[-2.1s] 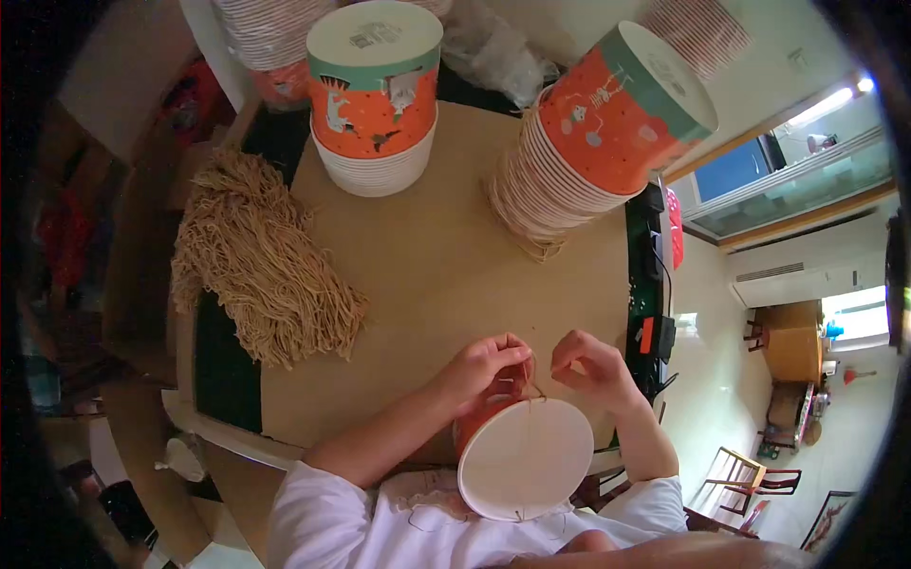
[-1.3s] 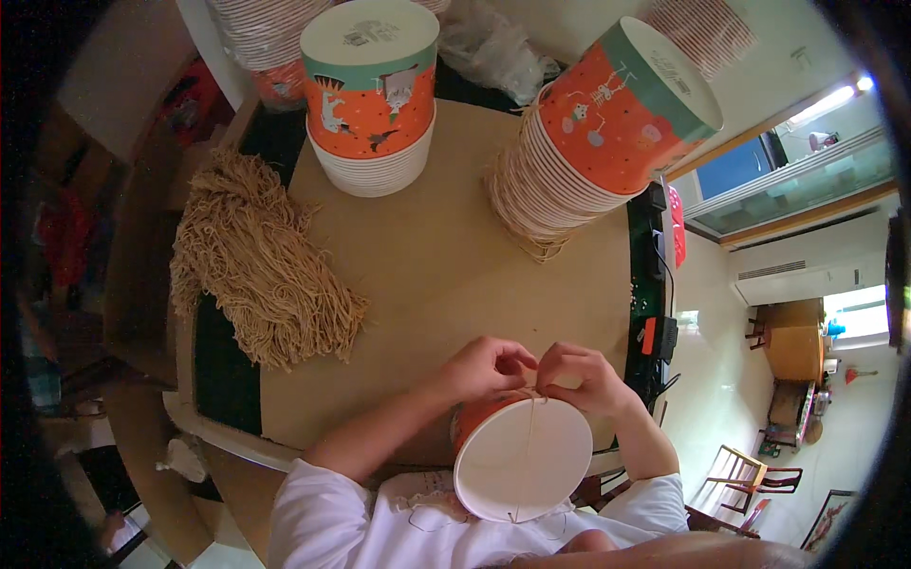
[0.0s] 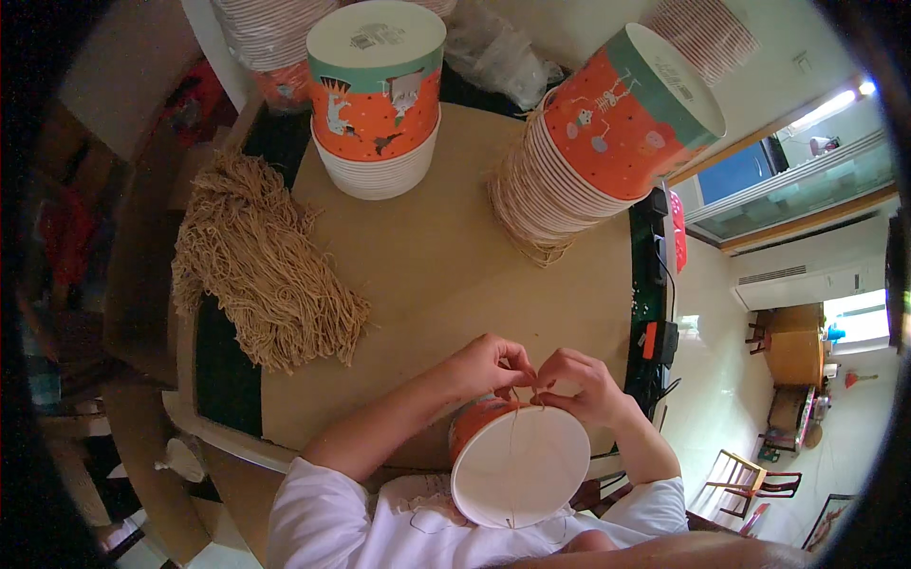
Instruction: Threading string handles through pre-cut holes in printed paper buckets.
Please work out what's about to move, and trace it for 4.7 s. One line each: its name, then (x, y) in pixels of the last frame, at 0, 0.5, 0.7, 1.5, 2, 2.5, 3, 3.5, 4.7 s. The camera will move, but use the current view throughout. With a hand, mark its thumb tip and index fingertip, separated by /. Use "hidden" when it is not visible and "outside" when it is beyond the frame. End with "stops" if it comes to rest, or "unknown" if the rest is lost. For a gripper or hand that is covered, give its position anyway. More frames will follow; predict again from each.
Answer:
orange printed paper bucket: (517, 455) (515, 455) (515, 455) (516, 452) (513, 453) (529, 451) (534, 440) (524, 453) (558, 433)
tan string handle: (517, 401) (518, 400) (518, 397) (523, 390) (523, 388) (531, 379) hidden hidden hidden
left hand: (528, 378)/(529, 380) (524, 380)/(529, 380) (533, 379)/(535, 379) (534, 361)/(535, 364) (533, 357)/(532, 359) (519, 376)/(531, 352) (510, 400)/(504, 390) (547, 409)/(546, 401) (532, 495)/(552, 500)
right hand: (540, 400)/(543, 388) (541, 404)/(541, 396) (544, 404)/(543, 398) (547, 384)/(541, 391) (546, 398)/(548, 402) (592, 395)/(586, 403) (597, 391)/(590, 396) (606, 391)/(591, 371) (627, 390)/(630, 370)

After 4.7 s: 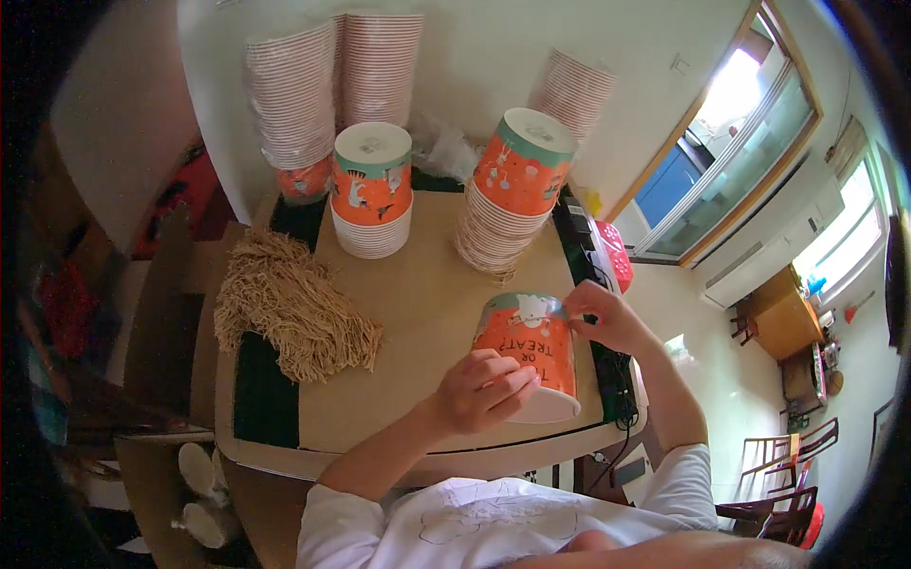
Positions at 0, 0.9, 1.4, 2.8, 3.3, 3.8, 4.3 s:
orange printed paper bucket: (527, 354) (615, 166) (565, 133) (535, 166) stops
left hand: (521, 392)/(532, 382) (532, 336)/(548, 321) (488, 301)/(497, 293) (498, 242)/(505, 213) (476, 202)/(472, 189) (473, 185)/(464, 181) (472, 175)/(466, 172)
right hand: (572, 327)/(567, 311) (693, 195)/(688, 179) (630, 143)/(623, 127) (589, 152)/(581, 144) (585, 157)/(575, 147) (571, 158)/(568, 147) (571, 154)/(569, 147)

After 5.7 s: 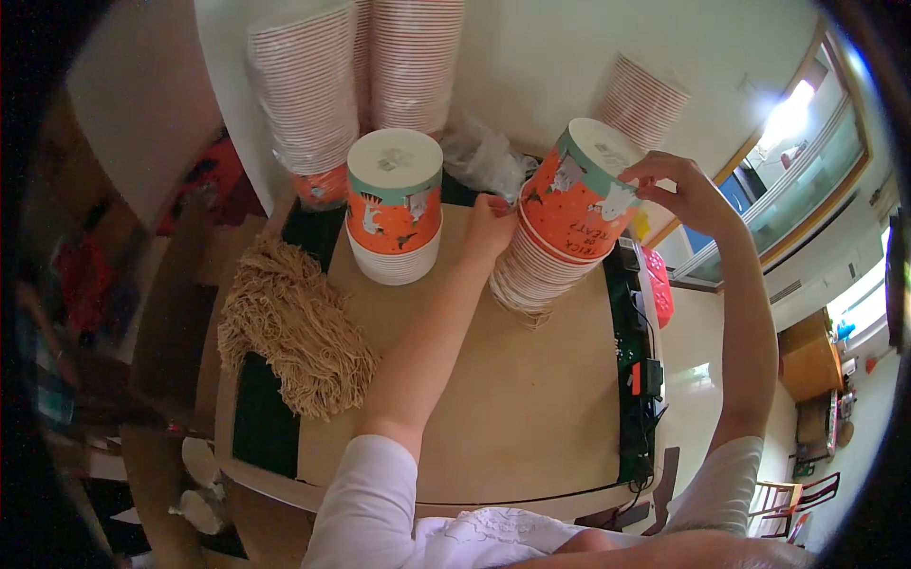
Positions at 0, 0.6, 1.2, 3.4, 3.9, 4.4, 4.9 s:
left hand: (514, 210)/(501, 203) (482, 241)/(474, 240) (337, 210)/(338, 213) unknown
right hand: (641, 194)/(628, 182) (626, 199)/(613, 178) (446, 232)/(442, 233) unknown

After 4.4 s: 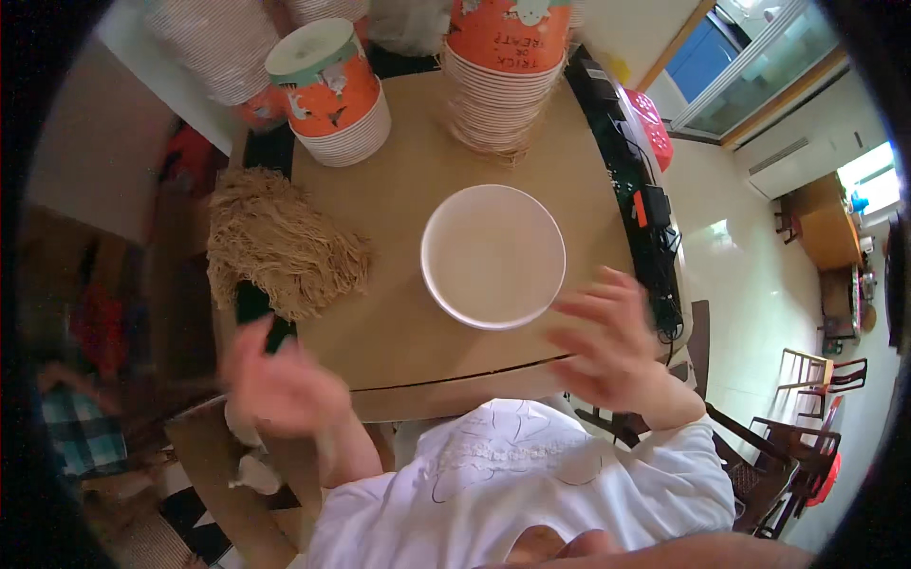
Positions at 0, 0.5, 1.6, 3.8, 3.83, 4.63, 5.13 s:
orange printed paper bucket: (492, 256) (492, 256) (492, 256) (492, 256) (492, 256) (492, 256) (519, 258)
tan string handle: hidden hidden (504, 371) (521, 362) (521, 362) (520, 359) hidden
left hand: (272, 346)/(245, 349) (328, 242)/(328, 230) (493, 385)/(492, 380) (516, 362)/(509, 362) (516, 361)/(509, 362) (518, 359)/(511, 354) (538, 195)/(548, 181)
right hand: (582, 360)/(582, 350) (569, 306)/(557, 300) (538, 353)/(518, 366) (528, 367)/(528, 363) (529, 366)/(528, 362) (531, 362)/(532, 360) (755, 320)/(767, 325)

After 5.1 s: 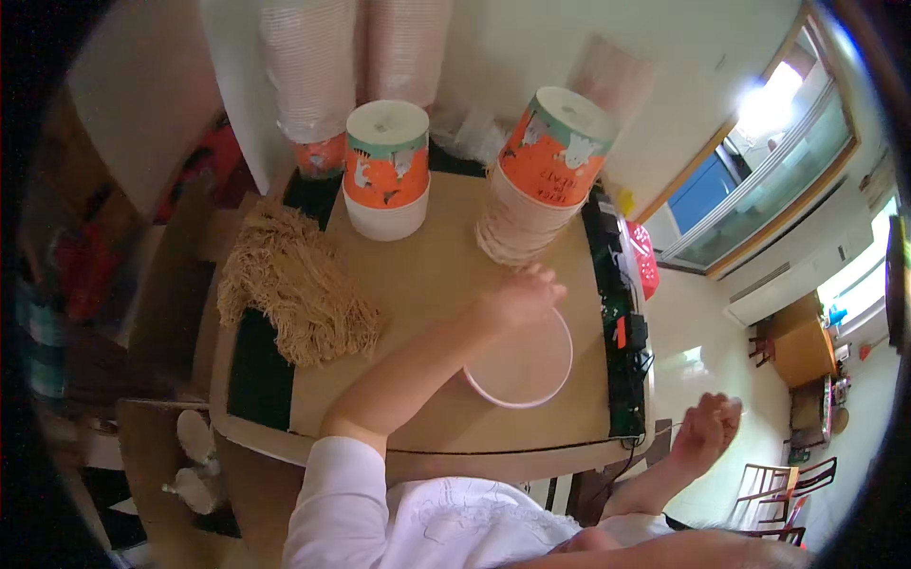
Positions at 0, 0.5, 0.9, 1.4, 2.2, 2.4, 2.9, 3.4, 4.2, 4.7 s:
orange printed paper bucket: (518, 356) (540, 385) (546, 389) (545, 387) (545, 388) (552, 383) (551, 399) (548, 415) stops
tan string handle: hidden hidden hidden hidden (475, 367) (429, 408) (485, 368) (498, 379) (492, 383) (529, 351)
left hand: (542, 308)/(553, 297) (516, 342)/(527, 329) (514, 334)/(525, 320) (528, 341)/(535, 331) (521, 318)/(522, 320) (524, 318)/(527, 320) (530, 319)/(532, 321) (542, 345)/(539, 345) (539, 348)/(534, 346) (527, 350)/(517, 352)
right hand: (707, 416)/(717, 421) (545, 347)/(551, 344) (539, 353)/(543, 349) (539, 347)/(542, 341) (548, 416)/(546, 388) (500, 406)/(479, 387) (534, 328)/(538, 330) (549, 327)/(551, 328) (551, 327)/(555, 332) (547, 341)/(547, 339)

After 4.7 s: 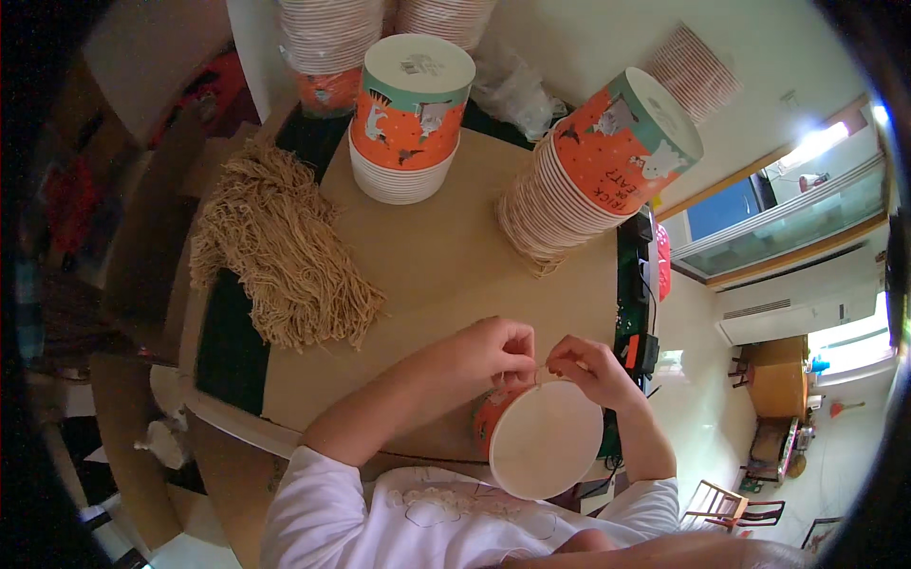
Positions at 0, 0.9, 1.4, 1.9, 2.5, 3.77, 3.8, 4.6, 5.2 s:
orange printed paper bucket: (539, 437) (522, 436) (521, 437) (523, 436) (517, 434) (531, 439) stops
tan string handle: (535, 374) (456, 393) (456, 390) (523, 370) (539, 374) (540, 378) (540, 378) (533, 379) (476, 397)
left hand: (535, 378)/(523, 377) (546, 357)/(542, 362) (546, 365)/(544, 367) (540, 359)/(539, 356) (533, 372)/(532, 368) (540, 361)/(540, 369) stops

